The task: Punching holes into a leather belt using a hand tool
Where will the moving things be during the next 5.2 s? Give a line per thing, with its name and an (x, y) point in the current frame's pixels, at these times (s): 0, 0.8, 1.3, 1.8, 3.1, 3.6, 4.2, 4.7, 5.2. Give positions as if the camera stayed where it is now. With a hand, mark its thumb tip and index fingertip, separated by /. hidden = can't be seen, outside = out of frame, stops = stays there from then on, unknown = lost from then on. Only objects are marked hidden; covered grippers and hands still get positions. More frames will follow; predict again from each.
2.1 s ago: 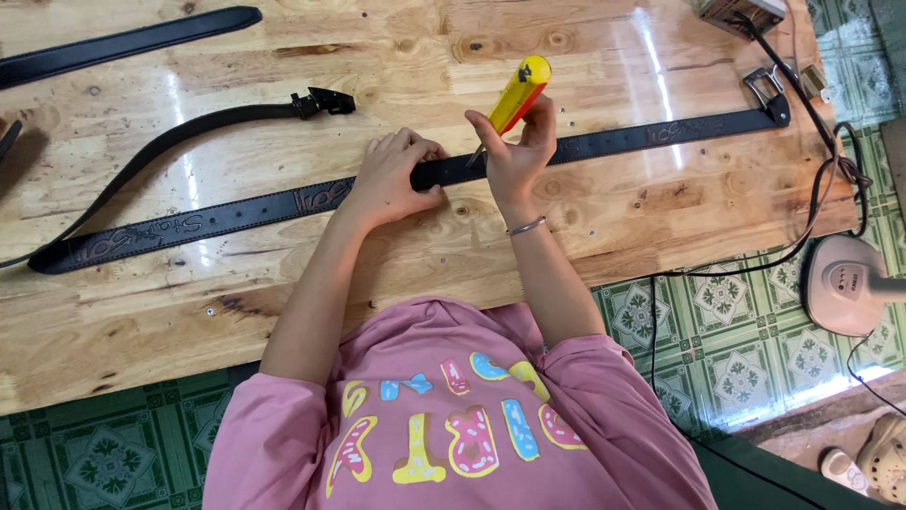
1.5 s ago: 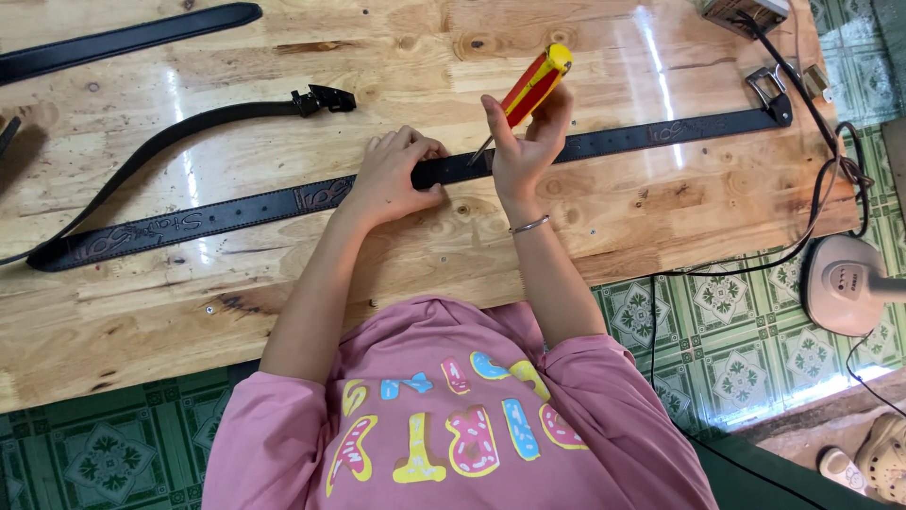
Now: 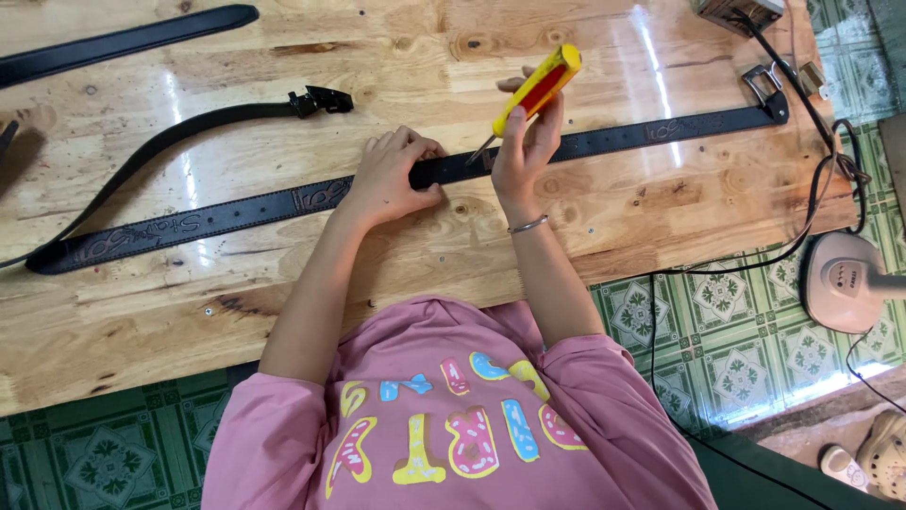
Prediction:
yellow and red screwdriver: (529, 99) (529, 105) (507, 120) (525, 89) (525, 101) (527, 100) (517, 114) (524, 119) (512, 116)
right hand: (520, 108)/(530, 76) (502, 98)/(514, 90) (478, 127)/(498, 112) (500, 100)/(531, 82) (528, 110)/(531, 81) (538, 111)/(547, 74) (484, 108)/(544, 81) (485, 111)/(523, 92) (511, 127)/(515, 90)

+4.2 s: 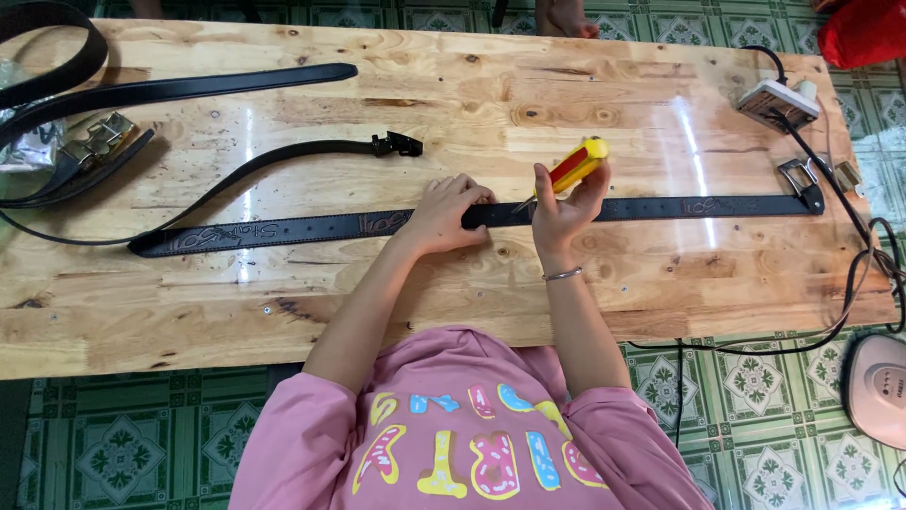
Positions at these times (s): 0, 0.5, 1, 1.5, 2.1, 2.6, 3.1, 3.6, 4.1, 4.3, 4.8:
right hand: (538, 165)/(592, 149) (538, 167)/(573, 155) (561, 182)/(567, 152) (536, 169)/(580, 158) (539, 169)/(591, 153) (558, 168)/(589, 150) (544, 159)/(586, 150) (535, 165)/(573, 164) (544, 177)/(564, 160) (559, 172)/(582, 151) (558, 168)/(600, 152)

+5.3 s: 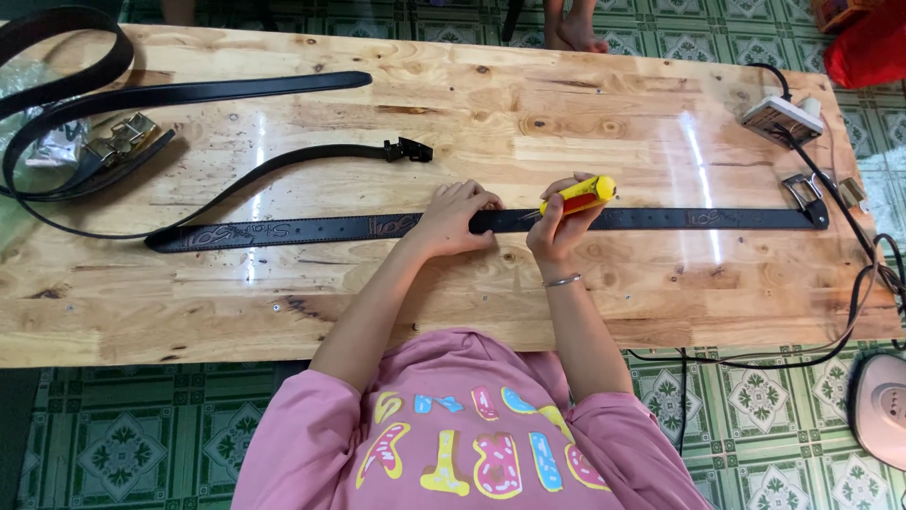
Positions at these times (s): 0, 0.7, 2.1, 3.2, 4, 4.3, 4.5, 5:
yellow and red screwdriver: (573, 198) (568, 199) (583, 187) (554, 166) (587, 170) (576, 174) (572, 176) (542, 174)
right hand: (554, 196)/(577, 185) (548, 199)/(567, 185) (576, 189)/(606, 169) (535, 171)/(553, 150) (592, 172)/(593, 147) (576, 180)/(576, 155) (573, 180)/(572, 156) (521, 184)/(543, 168)

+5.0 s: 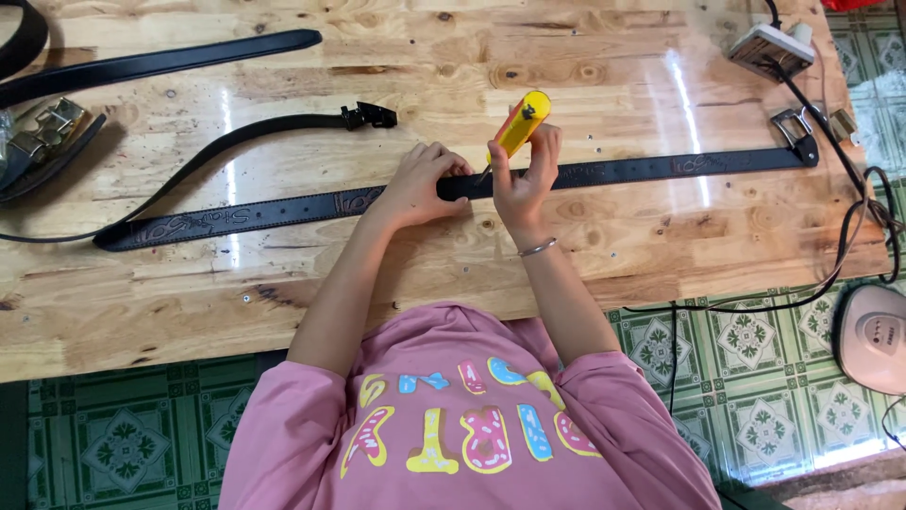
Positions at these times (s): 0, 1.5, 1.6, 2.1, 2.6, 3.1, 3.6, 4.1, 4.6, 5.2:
yellow and red screwdriver: (514, 132) (540, 139) (539, 133) (534, 123) (545, 137) (533, 130) (544, 135) (532, 151) (516, 164) (499, 141)
right hand: (492, 144)/(515, 125) (523, 131)/(561, 112) (512, 129)/(559, 112) (511, 129)/(545, 115) (528, 135)/(569, 110) (511, 133)/(544, 127) (527, 139)/(560, 104) (508, 142)/(537, 117) (492, 155)/(514, 131) (470, 149)/(502, 135)

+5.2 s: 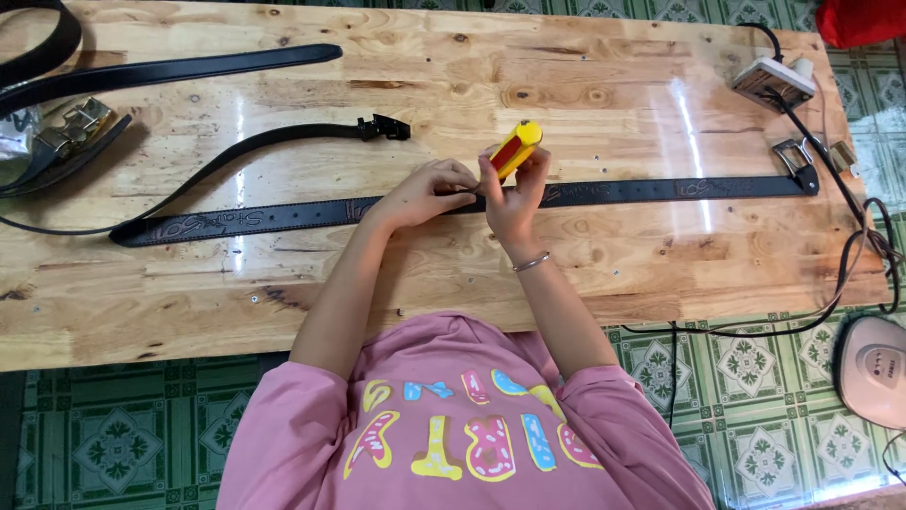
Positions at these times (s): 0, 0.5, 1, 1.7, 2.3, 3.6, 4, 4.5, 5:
yellow and red screwdriver: (508, 154) (501, 136) (506, 138) (501, 160) (502, 155) (443, 157) (278, 201) (263, 198) (226, 171)
left hand: (475, 199)/(480, 194) (476, 182)/(487, 176) (474, 182)/(482, 182) (478, 197)/(471, 189) (384, 112)/(404, 133) (292, 244)/(241, 192) (286, 229)/(246, 204) stops
right hand: (479, 161)/(511, 149) (496, 149)/(490, 125) (484, 166)/(515, 138) (464, 178)/(519, 142) (474, 167)/(513, 147) (430, 181)/(450, 162) (283, 222)/(267, 195) (268, 221)/(239, 170) (200, 162)/(226, 123)

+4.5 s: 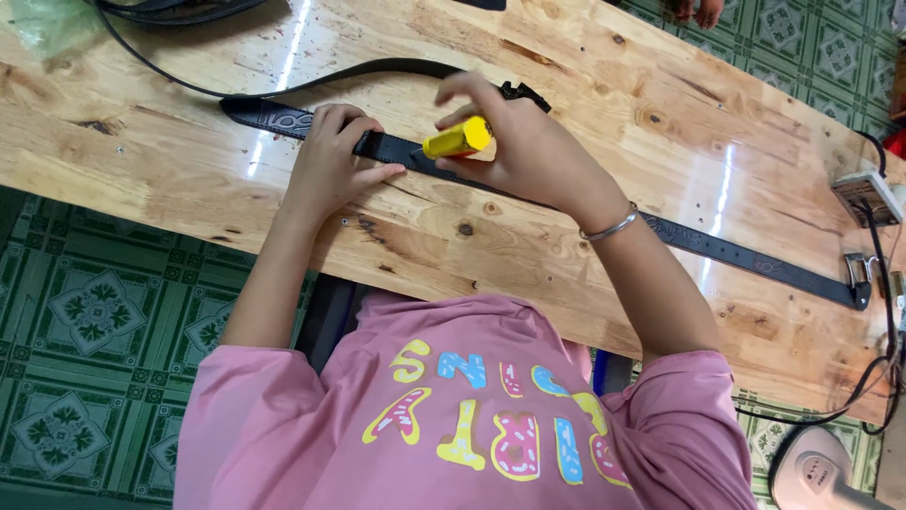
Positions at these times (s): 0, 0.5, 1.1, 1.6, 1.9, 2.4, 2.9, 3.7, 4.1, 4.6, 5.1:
yellow and red screwdriver: (450, 142) (431, 101) (433, 101) (439, 99) (448, 84) (423, 67) (422, 105) (427, 108) (432, 102) (382, 96) (379, 93)
left hand: (401, 171)/(376, 130) (398, 171)/(375, 133) (400, 169)/(377, 133) (417, 159)/(408, 87) (454, 109)/(467, 81) (465, 58)/(447, 12) (418, 70)/(460, 57) (453, 84)/(436, 85) (418, 113)/(478, 50) (398, 87)/(395, 65) (393, 80)/(392, 68)
right hand: (440, 165)/(445, 106) (407, 81)/(461, 54) (419, 63)/(426, 55) (419, 74)/(419, 35) (457, 73)/outside (550, 154)/(529, 154) (543, 159)/(523, 160) (534, 161)/(519, 162) stops

